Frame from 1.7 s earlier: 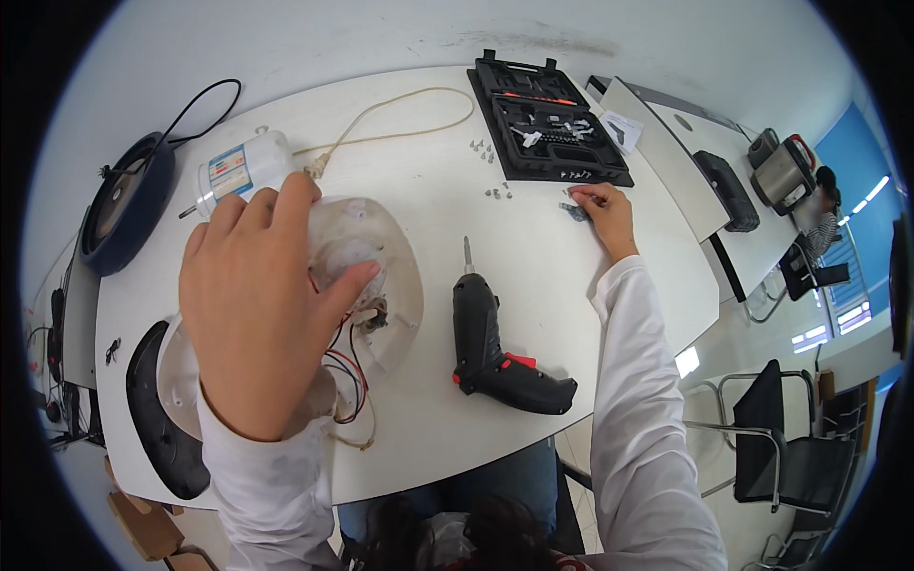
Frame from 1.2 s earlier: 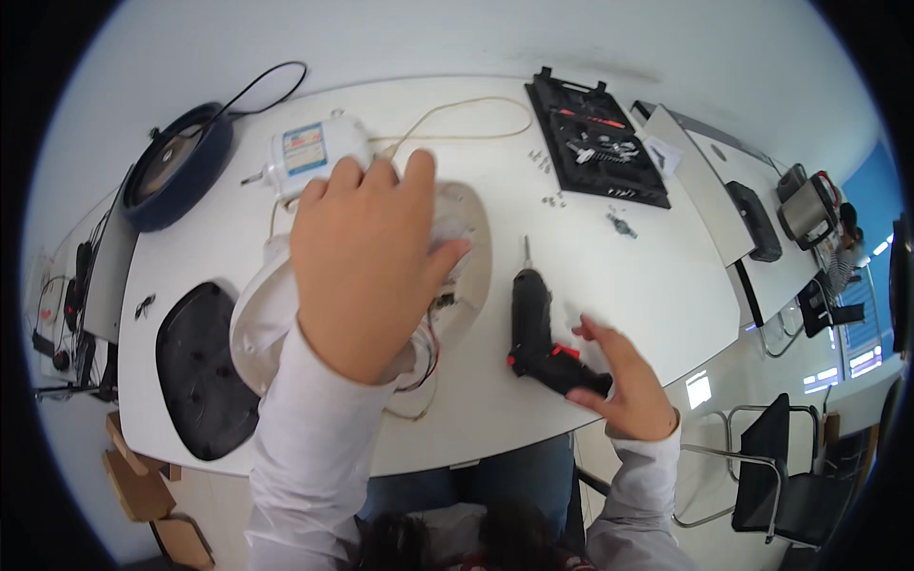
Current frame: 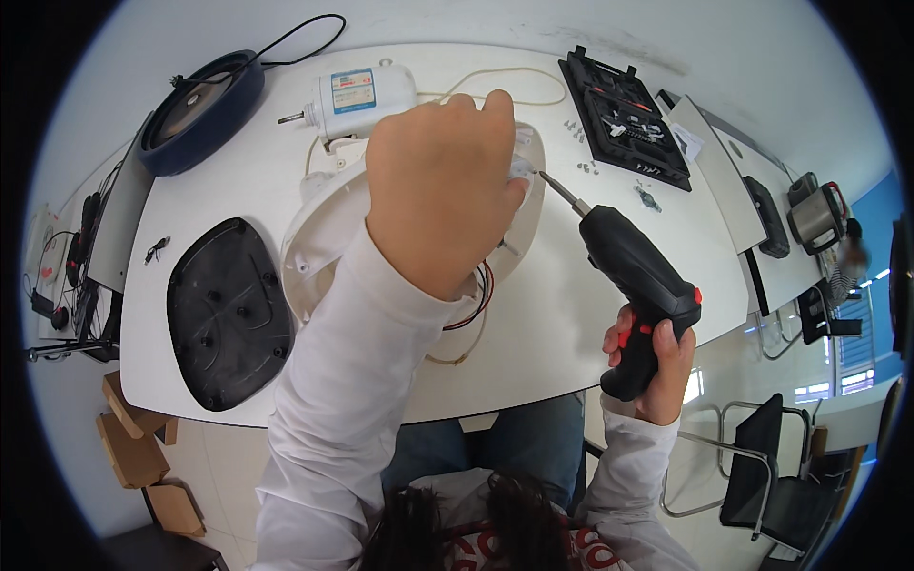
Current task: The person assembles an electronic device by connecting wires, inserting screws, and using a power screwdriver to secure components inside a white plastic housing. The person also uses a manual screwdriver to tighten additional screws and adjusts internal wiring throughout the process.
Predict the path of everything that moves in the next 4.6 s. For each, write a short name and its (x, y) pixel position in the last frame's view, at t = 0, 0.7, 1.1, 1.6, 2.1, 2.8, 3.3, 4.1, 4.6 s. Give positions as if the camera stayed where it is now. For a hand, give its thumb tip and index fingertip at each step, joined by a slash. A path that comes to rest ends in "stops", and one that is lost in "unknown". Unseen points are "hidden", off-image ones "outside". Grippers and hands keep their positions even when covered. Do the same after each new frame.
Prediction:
black and red power screwdriver: (647, 277) (645, 279) (644, 280) (642, 276) (641, 277) (664, 251) (659, 254) (664, 244) (665, 241)
right hand: (662, 319)/(633, 288) (663, 321)/(633, 287) (662, 321)/(632, 287) (662, 320)/(631, 287) (660, 321)/(630, 285) (698, 282)/(657, 260) (685, 295)/(654, 262) (695, 282)/(661, 246) (698, 272)/(663, 246)

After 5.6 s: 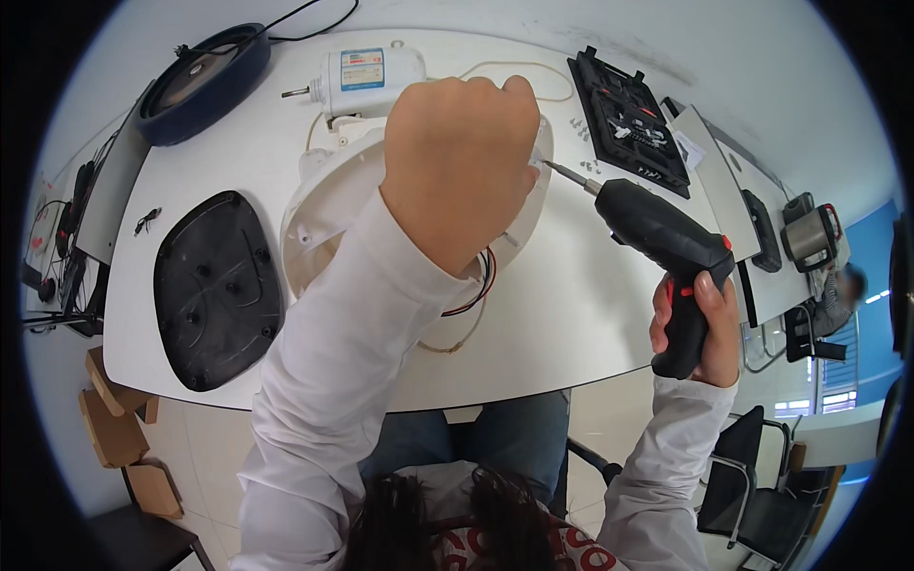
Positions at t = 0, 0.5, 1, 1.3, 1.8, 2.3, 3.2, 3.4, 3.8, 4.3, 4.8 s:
black and red power screwdriver: (671, 238) (669, 237) (667, 236) (666, 235) (663, 238) (660, 237) (655, 250) (656, 247) (652, 249) (647, 250) (644, 251)
white plastic housing with wires: (411, 226) (409, 224) (410, 223) (407, 223) (411, 215) (407, 215) (409, 211) (411, 210) (414, 205) (423, 198) (422, 199)
left hand: (517, 171)/(497, 121) (516, 170)/(501, 120) (516, 169)/(495, 122) (516, 170)/(494, 126) (507, 169)/(490, 133) (505, 169)/(487, 133) (504, 175)/(481, 123) (503, 177)/(482, 119) (502, 172)/(475, 131) (500, 174)/(517, 128) (485, 196)/(503, 141)
right hand: (705, 270)/(664, 248) (706, 265)/(665, 247) (706, 262)/(663, 247) (705, 262)/(663, 247) (693, 267)/(655, 251) (690, 267)/(651, 249) (666, 295)/(651, 255) (666, 294)/(651, 257) (665, 299)/(651, 255) (655, 301)/(649, 261) (650, 303)/(645, 260)

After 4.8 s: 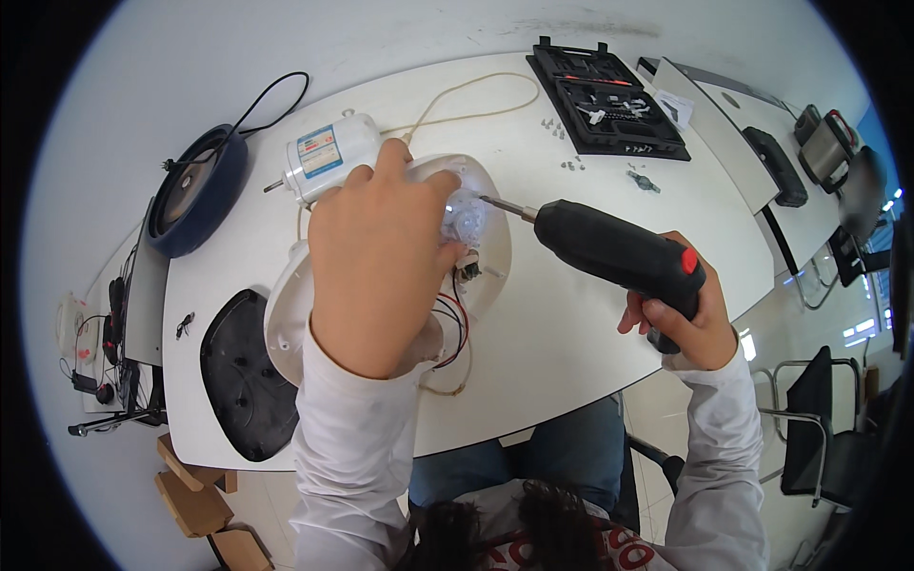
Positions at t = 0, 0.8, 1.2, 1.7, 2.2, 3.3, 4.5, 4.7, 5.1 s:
black and red power screwdriver: (626, 254) (626, 257) (625, 287) (604, 398) (589, 399) (672, 285) (528, 205) stops
white plastic housing with wires: (388, 271) (388, 271) (384, 285) (397, 305) (399, 300) (381, 320) (389, 312) (398, 316) (398, 316)
left hand: (448, 248)/(446, 192) (448, 247)/(448, 190) (452, 231)/(441, 200) (445, 284)/(439, 239) (441, 286)/(438, 242) (465, 275)/(442, 251) (463, 285)/(439, 257) (464, 282)/(441, 257) (455, 298)/(434, 256)
right hand: (641, 310)/(633, 261) (640, 310)/(634, 262) (636, 351)/(640, 285) (608, 449)/(642, 367) (594, 445)/(641, 366) (653, 351)/(686, 280) (584, 191)/(585, 164) (680, 157)/(684, 146) (660, 158)/(658, 150)

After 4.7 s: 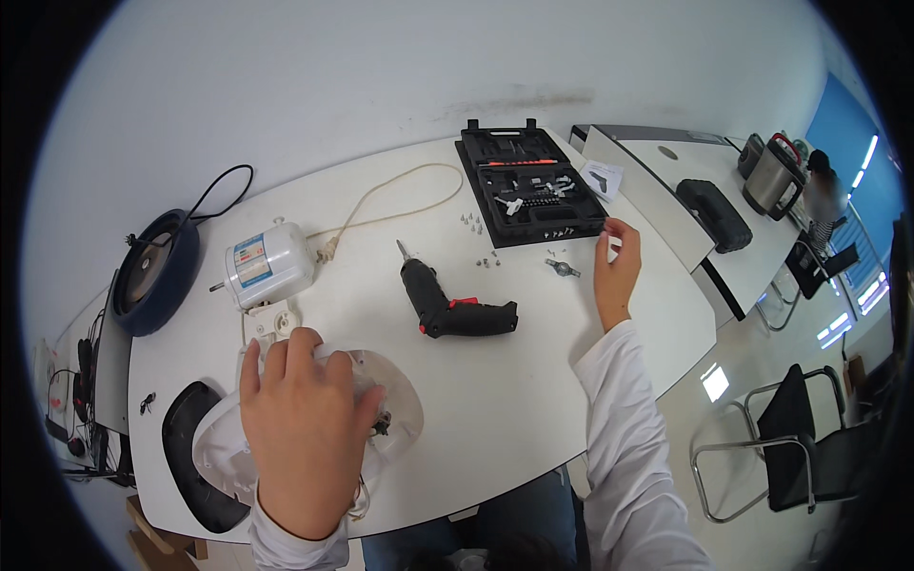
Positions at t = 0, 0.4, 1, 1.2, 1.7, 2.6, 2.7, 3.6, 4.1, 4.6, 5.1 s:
white plastic housing with wires: (308, 428) (308, 429) (303, 442) (302, 438) (297, 439) (289, 436) stops
metal screwdriver bit: hidden hidden hidden hidden (418, 239) (426, 354) (440, 405) (413, 403) (408, 400) (399, 397) (396, 394)
left hand: (364, 398)/(339, 380) (357, 412)/(333, 380) (361, 437)/(332, 415) (370, 435)/(339, 420) (380, 424)/(357, 406) (386, 415)/(346, 400) (391, 411)/(348, 392) (391, 399)/(346, 381) stops
right hand: (598, 235)/(602, 223) (578, 239)/(575, 231) (586, 222)/(583, 215) (553, 237)/(549, 229) (400, 248)/(415, 251) (430, 348)/(418, 331) (435, 403)/(430, 385) (413, 412)/(418, 402) (408, 406)/(412, 399) (402, 406)/(400, 395) (429, 406)/(400, 408)

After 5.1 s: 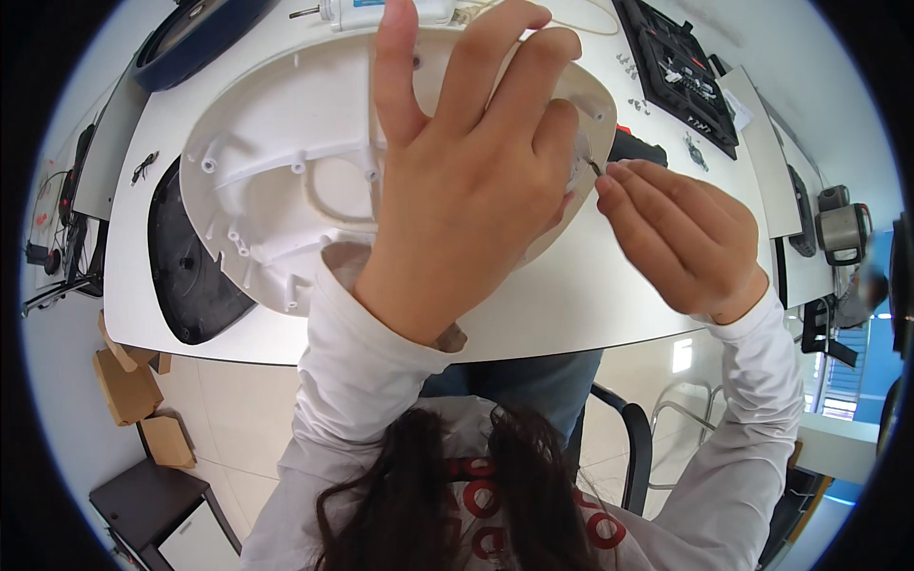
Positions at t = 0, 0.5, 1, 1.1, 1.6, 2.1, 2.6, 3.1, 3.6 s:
white plastic housing with wires: (386, 174) (388, 177) (386, 154) (391, 145) (425, 166) (420, 169) stops
metal screwdriver bit: (598, 170) (624, 190) (588, 157) (595, 141) (594, 150) (584, 144) (587, 140) (588, 131) (591, 123)
left hand: (562, 169)/(558, 121) (545, 151)/(529, 142) (534, 173)/(524, 71) (518, 159)/(519, 42) (546, 131)/(559, 71) (545, 133)/(559, 72) (541, 126)/(553, 63) (539, 125)/(540, 59) (553, 134)/(556, 55)
right hand: (625, 204)/(610, 187) (613, 200)/(624, 169) (610, 154)/(582, 176) (602, 152)/(574, 172) (598, 164)/(567, 177) (590, 160)/(561, 178) (600, 151)/(553, 192) (605, 138)/(599, 167) (594, 137)/(605, 176)

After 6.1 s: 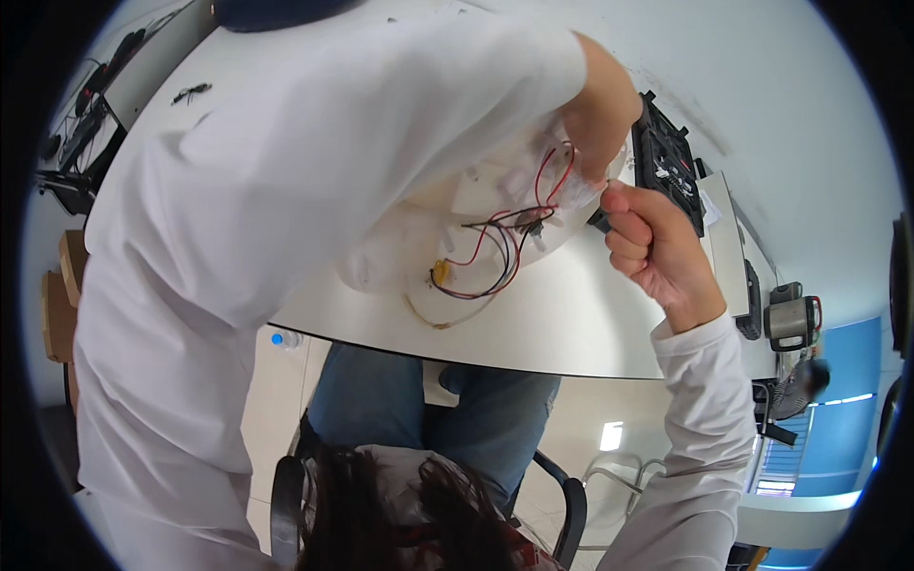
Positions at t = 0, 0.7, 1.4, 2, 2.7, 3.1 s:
white plastic housing with wires: (471, 203) (552, 187) (567, 192) (575, 191) (583, 185) (533, 120)
metal screwdriver bit: hidden (640, 213) (653, 245) (638, 236) (632, 231) (590, 174)
left hand: (580, 192)/(593, 132) (586, 204)/(637, 127) (576, 225)/(643, 145) (577, 222)/(650, 144) (567, 211)/(647, 132) (537, 171)/(559, 42)
right hand: (616, 189)/(622, 208) (648, 202)/(642, 243) (637, 253)/(653, 241) (619, 242)/(642, 230) (610, 241)/(634, 222) (594, 194)/(604, 180)

